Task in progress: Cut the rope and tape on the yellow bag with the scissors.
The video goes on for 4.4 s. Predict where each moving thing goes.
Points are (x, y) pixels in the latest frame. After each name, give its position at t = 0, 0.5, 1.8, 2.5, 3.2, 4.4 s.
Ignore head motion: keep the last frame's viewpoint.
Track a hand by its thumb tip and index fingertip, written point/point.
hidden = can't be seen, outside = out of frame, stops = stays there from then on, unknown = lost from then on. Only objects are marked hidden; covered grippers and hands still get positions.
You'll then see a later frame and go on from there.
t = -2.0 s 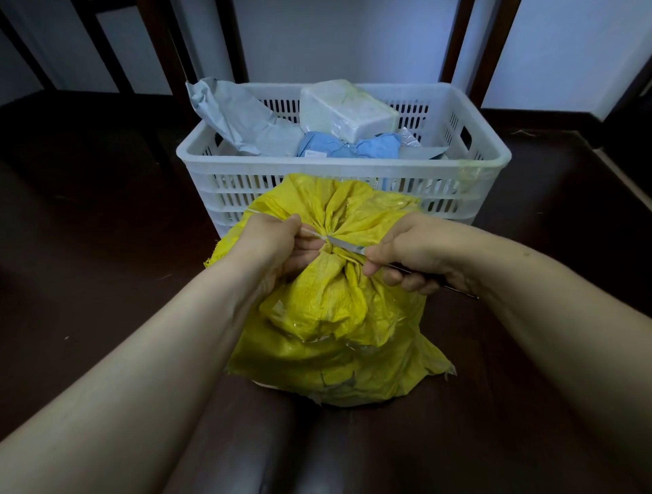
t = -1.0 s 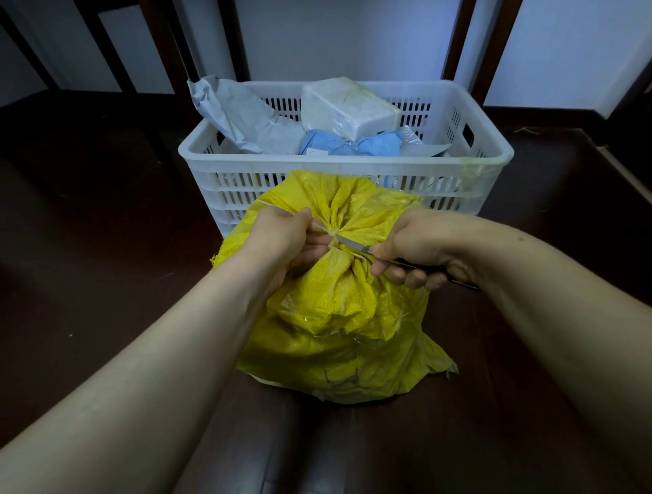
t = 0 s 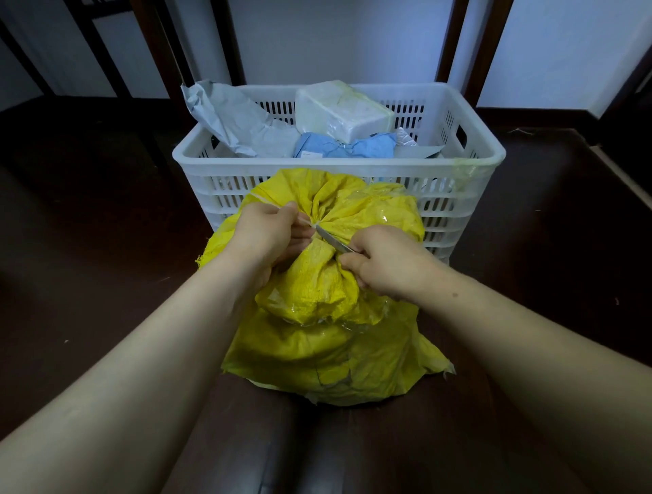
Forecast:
yellow woven bag: (326, 297) (316, 294) (314, 289) (316, 286) (330, 289) (479, 222)
metal utility knife: (344, 247) (334, 238) (308, 223) (311, 210) (384, 199) outside
white zip tie: (312, 225) (301, 216) hidden hidden (311, 215) outside
left hand: (293, 201)/(310, 222) (277, 186)/(295, 209) (290, 206)/(292, 236) (284, 211)/(294, 238) (279, 190)/(301, 209) outside
right hand: (336, 254)/(356, 273) (329, 242)/(339, 251) (329, 233)/(317, 235) (321, 220)/(324, 234) (360, 209)/(375, 215) outside

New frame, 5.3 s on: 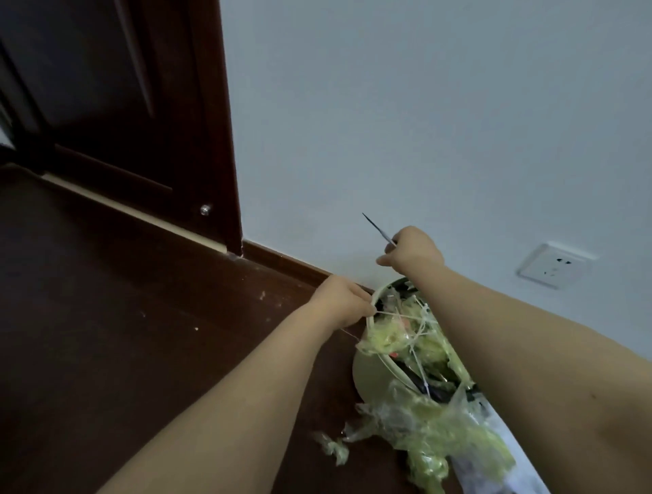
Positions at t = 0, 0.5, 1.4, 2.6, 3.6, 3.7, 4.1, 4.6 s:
metal utility knife: (389, 239) outside outside hidden hidden hidden hidden hidden
left hand: (375, 308)/(371, 300) outside unknown
right hand: (378, 262)/(388, 260) outside unknown

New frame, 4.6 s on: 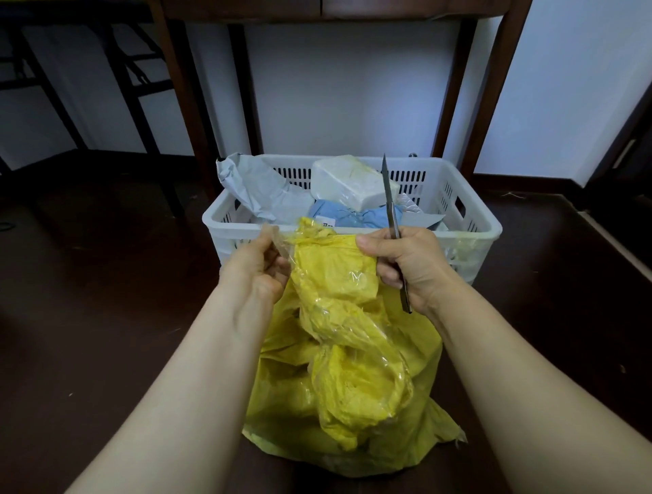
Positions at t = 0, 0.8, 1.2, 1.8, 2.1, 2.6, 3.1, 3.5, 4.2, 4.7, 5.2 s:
yellow woven bag: (346, 356) (350, 349) (355, 358) (352, 355) (350, 353) (346, 354) (346, 348) (350, 351) (347, 342) (343, 347) (340, 348)
metal utility knife: (395, 233) (385, 186) (386, 211) (383, 217) (382, 220) (388, 214) (434, 205) (415, 189) (421, 210) (391, 189) (385, 204)
strip of clear packing tape: (282, 240) (282, 200) (310, 212) (297, 212) (300, 218) (277, 245) (321, 197) (297, 205) (292, 196) (289, 216) hidden
left hand: (276, 227)/(278, 236) (311, 218)/(273, 192) (339, 222)/(303, 208) (328, 219)/(330, 216) (326, 213)/(331, 221) (294, 234)/(294, 231) (294, 190)/(324, 213) (337, 210)/(332, 211) (321, 208)/(321, 213) (303, 200)/(311, 204) (366, 203)/(358, 164)
right hand: (357, 240)/(371, 245) (333, 196)/(364, 205) (339, 215)/(358, 237) (352, 237)/(357, 240) (342, 237)/(369, 244) (352, 226)/(365, 239) (401, 217)/(408, 223) (363, 182)/(387, 218) (384, 151)/(381, 208) (341, 188)/(371, 194) (343, 221)/(364, 216)

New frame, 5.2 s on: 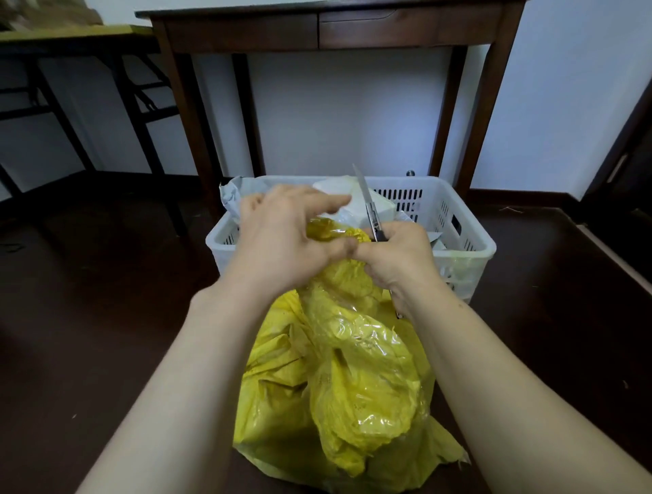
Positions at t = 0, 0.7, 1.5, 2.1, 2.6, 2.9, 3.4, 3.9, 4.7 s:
yellow woven bag: (336, 372) (337, 371) (336, 386) (352, 374) (347, 380) (339, 383) (328, 364) (349, 346) (341, 363)
metal utility knife: (377, 232) (377, 236) (339, 266) (371, 233) (370, 255) (351, 266) (343, 254) (387, 225) (348, 261)
strip of clear packing tape: hidden hidden (262, 283) (305, 246) (292, 254) (286, 253) (303, 264) (288, 222) (285, 225)
left hand: (358, 234)/(350, 197) (332, 230)/(330, 224) (272, 266)/(268, 265) (300, 234)/(311, 234) (328, 270)/(316, 265) (319, 270)/(313, 271) (305, 257)/(299, 254) (308, 219)/(316, 255) (300, 227)/(290, 252)
right hand: (338, 248)/(357, 244) (339, 239)/(344, 234) (307, 298)/(312, 288) (331, 244)/(356, 258) (329, 275)/(346, 273) (310, 286)/(324, 275) (313, 264)/(325, 276) (357, 211)/(354, 238) (345, 258)/(376, 284)

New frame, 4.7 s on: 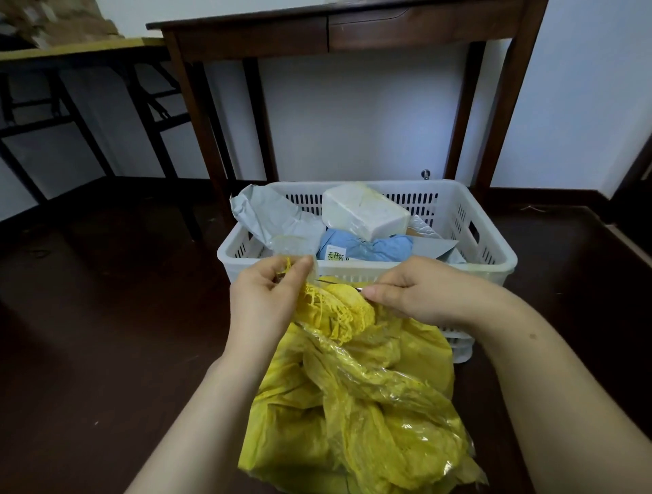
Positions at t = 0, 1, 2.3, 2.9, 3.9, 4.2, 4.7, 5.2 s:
yellow woven bag: (351, 397) (351, 405) (344, 400) (331, 388) (381, 391) (379, 395) (363, 399) (349, 398)
metal utility knife: (359, 289) (348, 299) (353, 288) (352, 267) (421, 286) (450, 270) (467, 307) (476, 322)
strip of clear packing tape: (293, 251) (310, 252) (274, 288) (231, 267) (342, 276) (390, 281) (391, 327) (283, 291)
left hand: (308, 254)/(299, 277) (314, 257)/(312, 264) (302, 287)/(295, 287) (259, 267)/(244, 282) (309, 228)/(337, 239) (371, 238)/(396, 265) (432, 347)/(386, 309) (296, 304)/(293, 310)
right hand: (355, 287)/(389, 314) (330, 300)/(354, 321) (313, 305)/(335, 312) (318, 282)/(338, 296) (381, 264)/(397, 275) (420, 281)/(438, 286) (448, 271)/(461, 285) (451, 278)/(461, 299)

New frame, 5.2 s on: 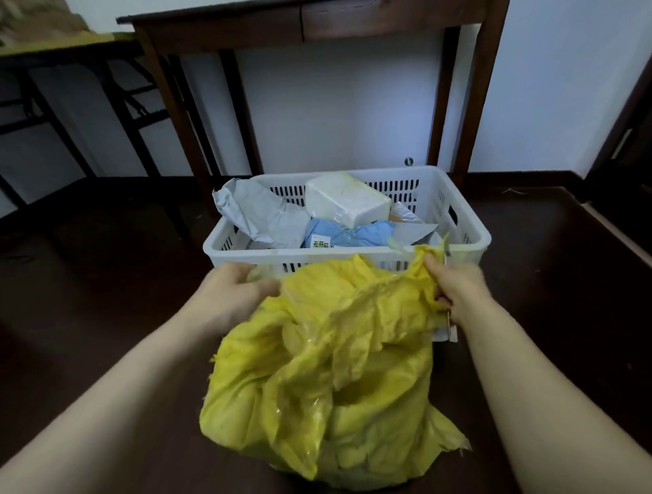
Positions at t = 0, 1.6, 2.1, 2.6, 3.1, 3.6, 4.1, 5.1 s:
yellow woven bag: (331, 372) (343, 375) (385, 383) (351, 372) (329, 364) (324, 344) (338, 348) (346, 366)
metal utility knife: (448, 295) (368, 249) (372, 245) (388, 248) (412, 261) (440, 168) (395, 199) hidden
strip of clear packing tape: (263, 275) (338, 252) (335, 251) (344, 245) (245, 246) (239, 219) (263, 202) (291, 223)
left hand: (275, 286)/(273, 292) (330, 268)/(331, 231) (355, 319)/(375, 253) (363, 252)/(338, 249) (246, 241)/(236, 254) (281, 235)/(265, 233) (293, 223)/(267, 219) (335, 267)/(308, 247)
right hand: (425, 256)/(434, 275) (323, 263)/(346, 260) (330, 272)/(349, 264) (351, 248)/(364, 260) (386, 271)/(391, 277) (428, 176)/(444, 208) (352, 209)/(361, 219) (421, 288)/(427, 296)

